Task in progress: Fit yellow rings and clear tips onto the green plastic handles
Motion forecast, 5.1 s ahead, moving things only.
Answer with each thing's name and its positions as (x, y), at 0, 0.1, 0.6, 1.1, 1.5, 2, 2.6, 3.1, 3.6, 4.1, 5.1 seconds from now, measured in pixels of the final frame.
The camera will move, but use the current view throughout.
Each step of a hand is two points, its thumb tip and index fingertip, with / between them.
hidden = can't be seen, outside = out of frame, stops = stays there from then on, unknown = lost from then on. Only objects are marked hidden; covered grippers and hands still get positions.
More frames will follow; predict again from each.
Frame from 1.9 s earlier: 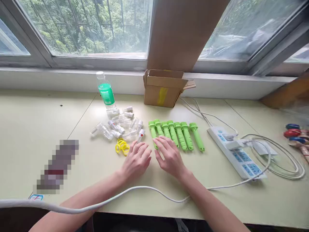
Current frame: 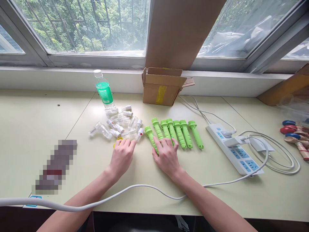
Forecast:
green plastic handle: (152, 139) (152, 139) (154, 136) (151, 140) (150, 141) (150, 143) (150, 142) (149, 142) (150, 142) (150, 142) (151, 148)
yellow ring: hidden hidden (133, 138) (140, 125) (137, 131) (135, 133) (136, 134) (136, 134) (138, 132) (138, 132) (141, 139)
left hand: (130, 147)/(135, 146) (132, 145)/(137, 143) (136, 141)/(135, 137) (139, 129)/(137, 122) (142, 136)/(137, 126) (140, 138)/(136, 130) (142, 138)/(138, 131) (142, 138)/(139, 133) (142, 139)/(136, 127) (142, 138)/(137, 131) (144, 145)/(144, 138)
right hand: (155, 148)/(153, 137) (156, 147)/(154, 135) (159, 148)/(161, 135) (158, 149)/(154, 138) (158, 149)/(153, 138) (158, 150)/(152, 140) stops

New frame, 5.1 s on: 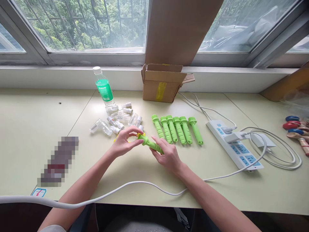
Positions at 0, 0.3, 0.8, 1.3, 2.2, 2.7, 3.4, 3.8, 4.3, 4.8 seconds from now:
green plastic handle: (151, 144) (150, 144) (152, 146) (153, 146) (152, 147) (155, 147) (156, 147) (158, 152) (162, 153) (159, 152)
yellow ring: (141, 135) (143, 137) (147, 137) (148, 138) (146, 140) (148, 139) (149, 139) (150, 139) (152, 138) (151, 136)
left hand: (143, 141)/(144, 135) (145, 142)/(146, 136) (148, 144)/(148, 138) (148, 144)/(147, 139) (148, 145)/(146, 139) (149, 145)/(147, 142) (148, 145)/(150, 141) (149, 145)/(150, 143) (150, 144)/(150, 140) (148, 143)/(147, 139)

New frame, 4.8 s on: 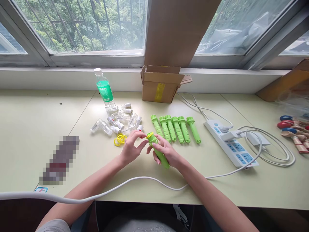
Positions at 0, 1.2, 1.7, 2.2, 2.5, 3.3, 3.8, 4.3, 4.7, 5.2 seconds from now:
right hand: (153, 144)/(149, 139) (153, 141)/(149, 146) (154, 141)/(147, 143) (154, 140)/(149, 146) (153, 139)/(149, 146) (154, 139)/(149, 146) (154, 144)/(151, 140) (151, 143)/(147, 135) (150, 148)/(148, 141) (153, 144)/(150, 141)

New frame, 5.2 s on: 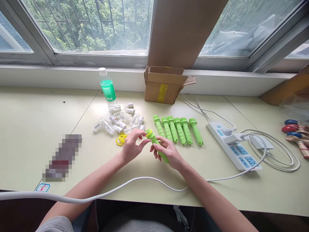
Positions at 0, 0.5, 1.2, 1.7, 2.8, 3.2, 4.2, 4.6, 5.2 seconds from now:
right hand: (155, 145)/(152, 142) (155, 145)/(154, 142) (155, 143)/(151, 148) (157, 142)/(153, 147) (153, 146)/(152, 145) (155, 144)/(153, 145) (157, 141)/(153, 147) (155, 143)/(153, 143) (155, 144)/(154, 144)

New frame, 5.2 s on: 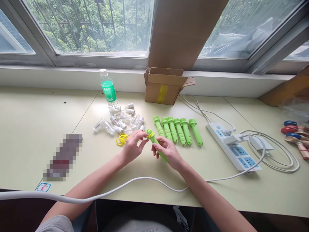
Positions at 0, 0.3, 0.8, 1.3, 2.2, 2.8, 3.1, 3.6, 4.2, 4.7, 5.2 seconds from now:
right hand: (155, 144)/(154, 144) (153, 144)/(151, 145) (155, 142)/(153, 149) (155, 143)/(152, 143) (152, 146)/(153, 144) (154, 143)/(153, 151) (153, 145)/(154, 141) (154, 141)/(150, 143) (153, 144)/(150, 143) (152, 145)/(153, 142) (153, 143)/(150, 149)

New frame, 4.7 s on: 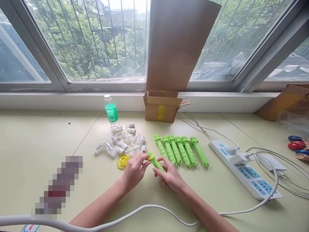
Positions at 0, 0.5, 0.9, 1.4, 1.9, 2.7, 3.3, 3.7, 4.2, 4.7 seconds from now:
clear plastic cap: hidden hidden hidden hidden hidden hidden hidden (127, 145) (127, 147) (121, 146)
left hand: (148, 163)/(149, 159) (149, 162)/(149, 159) (150, 163)/(149, 157) (144, 156)/(143, 154) (139, 152)/(141, 150) (139, 152)/(142, 150) (137, 151)/(138, 142) (133, 151)/(136, 148) (133, 147)/(126, 140) (127, 143)/(126, 144)
right hand: (154, 167)/(156, 163) (156, 166)/(153, 172) (157, 163)/(154, 172) (159, 161)/(155, 165) (161, 160)/(156, 162) (158, 168)/(154, 161) (154, 170)/(152, 166) (157, 167)/(155, 162) (158, 166)/(156, 161) (156, 168)/(154, 163)

